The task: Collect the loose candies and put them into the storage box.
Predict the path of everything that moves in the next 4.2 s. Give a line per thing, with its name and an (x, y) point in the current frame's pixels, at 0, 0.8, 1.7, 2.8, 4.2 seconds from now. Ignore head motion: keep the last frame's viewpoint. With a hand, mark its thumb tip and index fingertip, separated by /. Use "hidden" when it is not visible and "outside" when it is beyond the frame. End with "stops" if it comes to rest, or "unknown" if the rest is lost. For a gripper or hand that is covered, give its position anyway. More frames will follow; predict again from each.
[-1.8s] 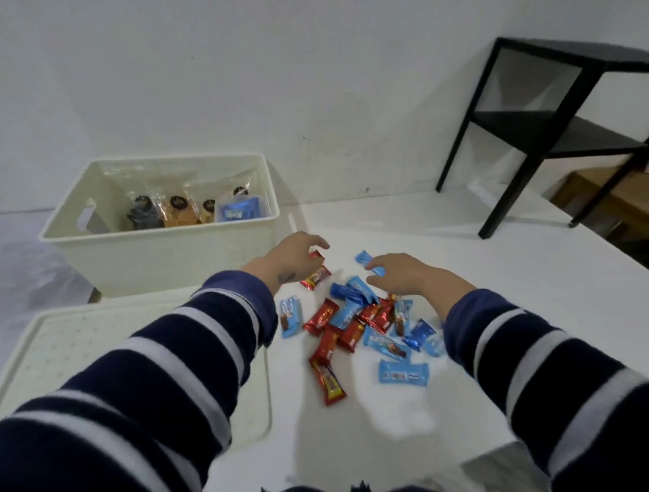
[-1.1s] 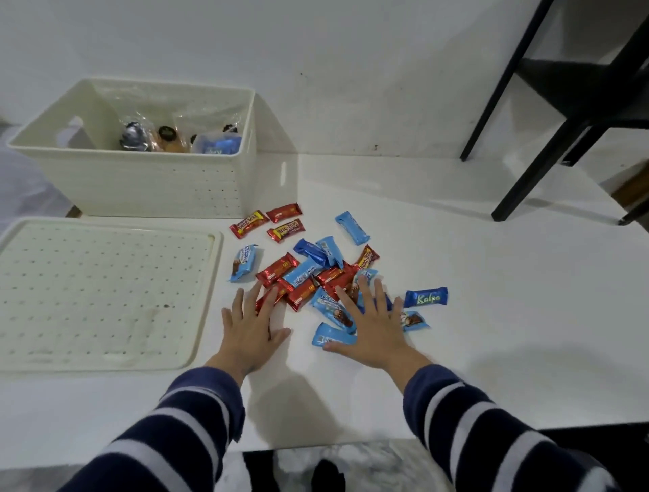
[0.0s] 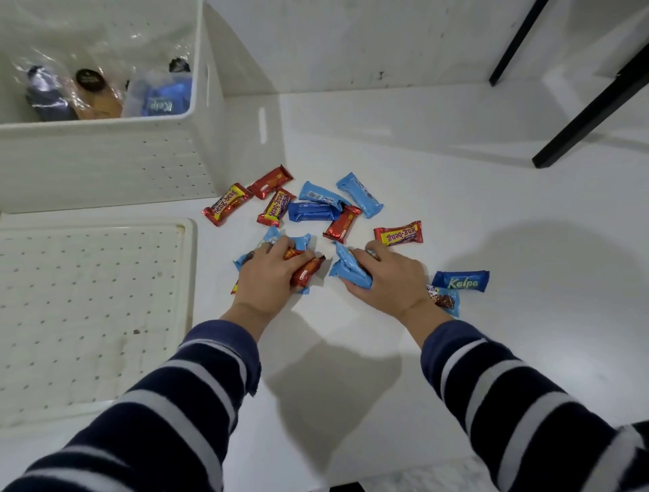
handful of mostly red candies: (289, 264) (202, 198) (35, 105) hidden hidden
handful of mostly blue candies: (355, 266) (303, 161) (15, 64) hidden hidden
left hand: (304, 283)/(310, 253) (218, 228)/(204, 193) (12, 107)/(9, 120) (103, 62)/(117, 42) (300, 251)/(288, 215)
right hand: (347, 278)/(356, 254) (285, 186)/(308, 171) outside/(29, 90) (95, 57)/(145, 48) (343, 260)/(352, 221)

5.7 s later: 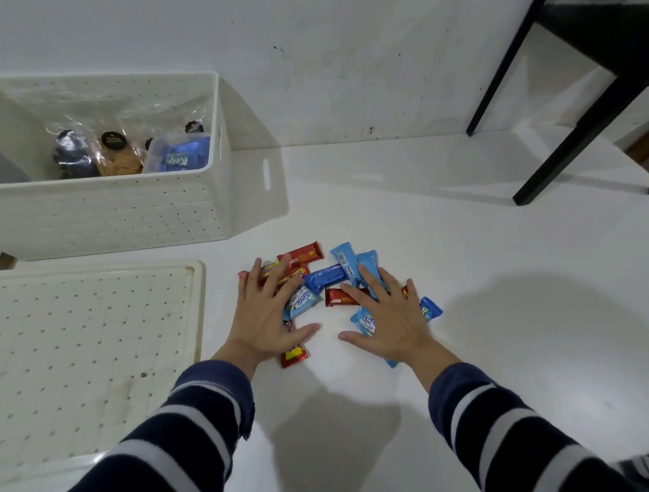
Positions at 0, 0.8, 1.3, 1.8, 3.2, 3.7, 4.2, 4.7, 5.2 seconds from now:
handful of red, yellow and blue candies: (287, 282) (306, 279) (301, 298) (309, 313) (274, 274) (55, 162) outside (65, 190) hidden
handful of blue and red candies: (365, 289) (362, 294) (361, 291) (360, 296) (350, 240) (216, 128) (145, 112) (185, 196) hidden
left hand: (319, 320)/(304, 276) (324, 283)/(319, 248) (320, 325)/(318, 275) (328, 330)/(309, 312) (285, 303)/(266, 283) (43, 190)/(7, 167) outside (44, 152)/(36, 164) outside
right hand: (339, 330)/(344, 280) (344, 317)/(348, 295) (348, 309)/(351, 290) (350, 315)/(355, 301) (347, 272)/(364, 252) (120, 145)/(145, 113) outside/(18, 72) (24, 112)/(92, 140) outside/(34, 172)

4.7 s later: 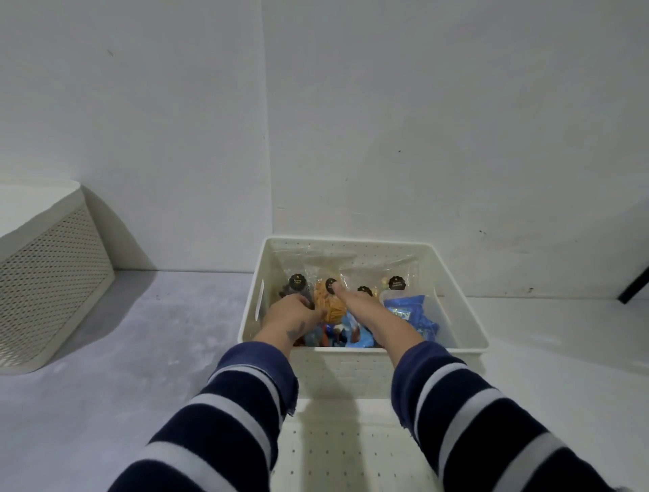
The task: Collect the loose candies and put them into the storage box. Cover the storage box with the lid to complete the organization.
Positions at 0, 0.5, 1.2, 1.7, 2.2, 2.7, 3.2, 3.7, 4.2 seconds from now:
cream perforated lid: (330, 462) (330, 462) (330, 462) (316, 459) (316, 415) (318, 430) (336, 337) (348, 301) (349, 297)
left hand: (327, 307)/(312, 314) (312, 327)/(309, 323) outside outside outside/(177, 475) outside (247, 432)/(191, 383) (298, 326)/(262, 304) (311, 298)/(282, 285)
right hand: (333, 279)/(346, 294) (360, 332)/(364, 340) outside outside outside/(452, 451) outside/(473, 479) (472, 421)/(497, 366) (436, 317)/(453, 294) (423, 289)/(434, 273)

